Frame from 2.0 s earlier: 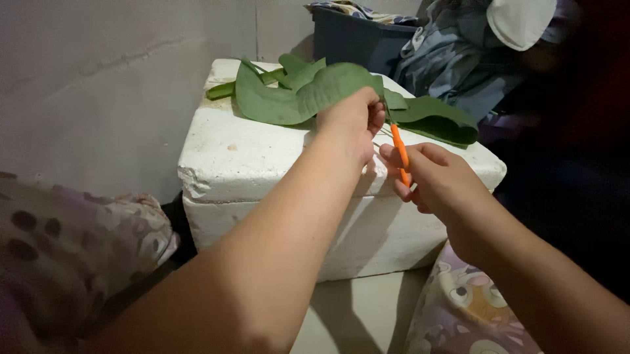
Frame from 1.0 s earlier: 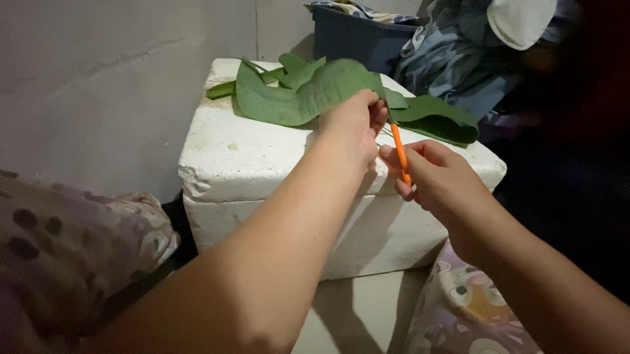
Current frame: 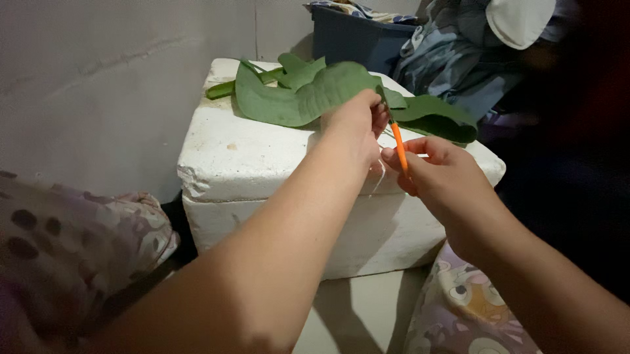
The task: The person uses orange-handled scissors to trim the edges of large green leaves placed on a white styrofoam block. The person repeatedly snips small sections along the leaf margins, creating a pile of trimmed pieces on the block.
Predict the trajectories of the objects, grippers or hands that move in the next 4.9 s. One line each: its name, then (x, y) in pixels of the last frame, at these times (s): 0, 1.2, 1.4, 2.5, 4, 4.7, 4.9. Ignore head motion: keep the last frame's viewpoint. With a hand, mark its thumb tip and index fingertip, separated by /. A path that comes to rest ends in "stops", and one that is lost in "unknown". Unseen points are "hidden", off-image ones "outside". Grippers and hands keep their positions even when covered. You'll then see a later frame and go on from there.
orange-handled scissors: (398, 136) (394, 130) (396, 130) (403, 122) (407, 122) stops
large curved green leaf: (305, 97) (307, 110) (307, 108) (312, 93) (316, 101) stops
left hand: (376, 98)/(374, 102) (380, 110)/(376, 112) (380, 110)/(375, 113) (381, 87)/(378, 89) (391, 95)/(384, 100) (388, 100)/(382, 103) (386, 100)/(380, 104)
right hand: (382, 150)/(387, 160) (386, 138)/(385, 155) (389, 139)/(385, 152) (393, 130)/(399, 160) (397, 130)/(399, 149) (401, 124)/(401, 151) (398, 120)/(398, 148)

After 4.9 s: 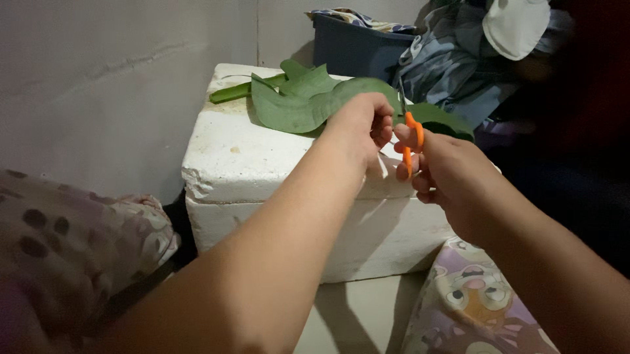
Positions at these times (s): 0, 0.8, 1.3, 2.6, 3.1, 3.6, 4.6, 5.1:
orange-handled scissors: (409, 126) (398, 132) (399, 133) (401, 126) (427, 119) (389, 121) stops
large curved green leaf: (319, 105) (314, 96) (314, 96) (300, 93) (300, 91) (301, 90) (298, 77) (310, 88)
left hand: (387, 106)/(381, 110) (377, 94)/(374, 100) (379, 96)/(375, 98) (346, 91)/(345, 93) (350, 90)/(348, 92) (362, 95)/(357, 98) (345, 93)/(339, 92) (375, 104)/(370, 104)
right hand: (399, 126)/(399, 153) (386, 139)/(396, 167) (385, 140)/(391, 167) (417, 105)/(396, 142) (434, 129)/(434, 135) (388, 103)/(384, 111) (409, 115)/(412, 123) (387, 110)/(385, 120)

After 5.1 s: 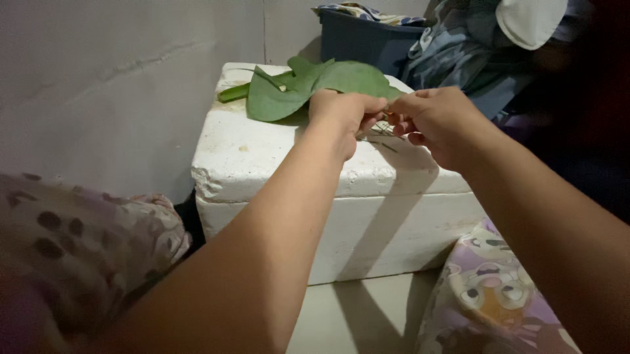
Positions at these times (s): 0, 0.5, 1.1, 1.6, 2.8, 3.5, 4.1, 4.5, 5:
left hand: (380, 100)/(375, 100) (380, 109)/(376, 106) (380, 102)/(372, 98) (377, 94)/(372, 97) (375, 105)/(377, 109) (376, 95)/(373, 106) (377, 95)/(378, 107) (374, 104)/(371, 115) (363, 89)/(360, 101)
right hand: (393, 106)/(391, 116) (395, 101)/(392, 109) (404, 101)/(403, 108) (391, 98)/(390, 109) (381, 105)/(382, 110) (385, 97)/(385, 112) (384, 92)/(383, 106) (381, 99)/(380, 108) (396, 110)/(394, 115)

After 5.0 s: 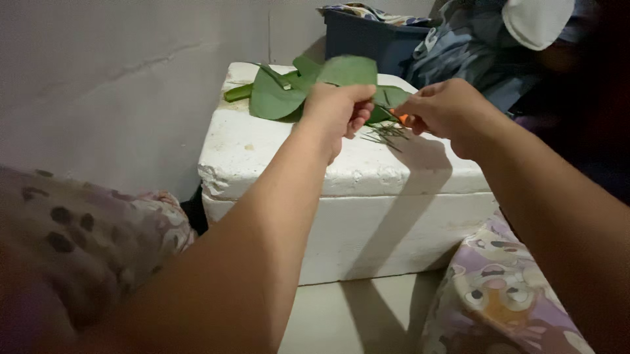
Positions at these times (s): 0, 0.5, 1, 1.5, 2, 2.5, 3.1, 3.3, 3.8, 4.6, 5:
left hand: (371, 88)/(367, 100) (382, 98)/(379, 110) (380, 97)/(374, 111) (377, 90)/(368, 107) (379, 96)/(372, 110) (382, 98)/(377, 111) (384, 90)/(372, 107) (382, 90)/(373, 107) (379, 99)/(373, 110) (382, 91)/(367, 108) (376, 89)/(369, 107)
right hand: (404, 109)/(401, 114) (393, 94)/(395, 107) (395, 99)/(392, 110) (399, 117)/(385, 102) (390, 93)/(390, 102) (385, 96)/(384, 106) (393, 97)/(393, 106) (392, 96)/(393, 106) (386, 97)/(390, 110) (395, 109)/(395, 104) (403, 110)/(394, 102)

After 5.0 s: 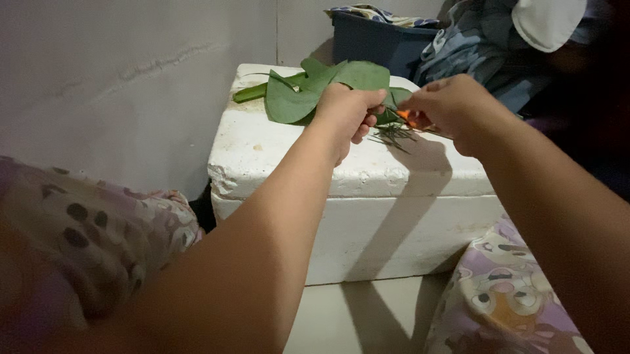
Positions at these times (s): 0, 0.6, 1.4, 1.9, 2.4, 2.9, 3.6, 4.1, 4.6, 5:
left hand: (384, 92)/(377, 110) (391, 94)/(387, 109) (368, 84)/(358, 102) (389, 94)/(375, 110) (393, 97)/(387, 113) (378, 87)/(374, 104) (392, 91)/(391, 104) (391, 98)/(387, 113) (380, 85)/(372, 107) (383, 93)/(379, 115)
right hand: (411, 113)/(401, 105) (398, 94)/(395, 106) (416, 107)/(416, 117) (401, 98)/(400, 104) (401, 96)/(398, 108) (419, 107)/(418, 117) (397, 98)/(396, 108) (398, 95)/(397, 108) (416, 107)/(419, 118) (403, 109)/(405, 113)

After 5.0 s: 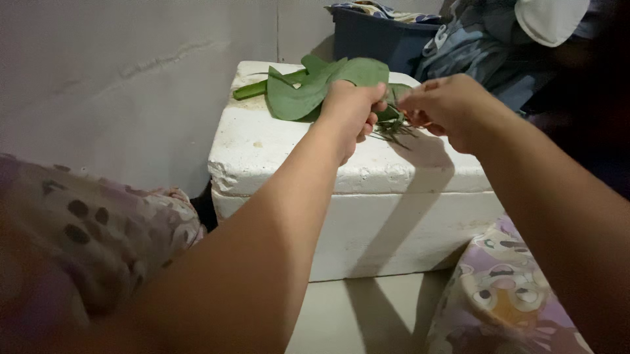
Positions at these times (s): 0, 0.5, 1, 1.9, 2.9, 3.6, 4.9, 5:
right hand: (404, 102)/(405, 106) (399, 89)/(402, 100) (396, 88)/(399, 101) (404, 94)/(402, 101) (405, 93)/(405, 104) (409, 112)/(398, 104) (422, 104)/(419, 98) (426, 105)/(417, 98)

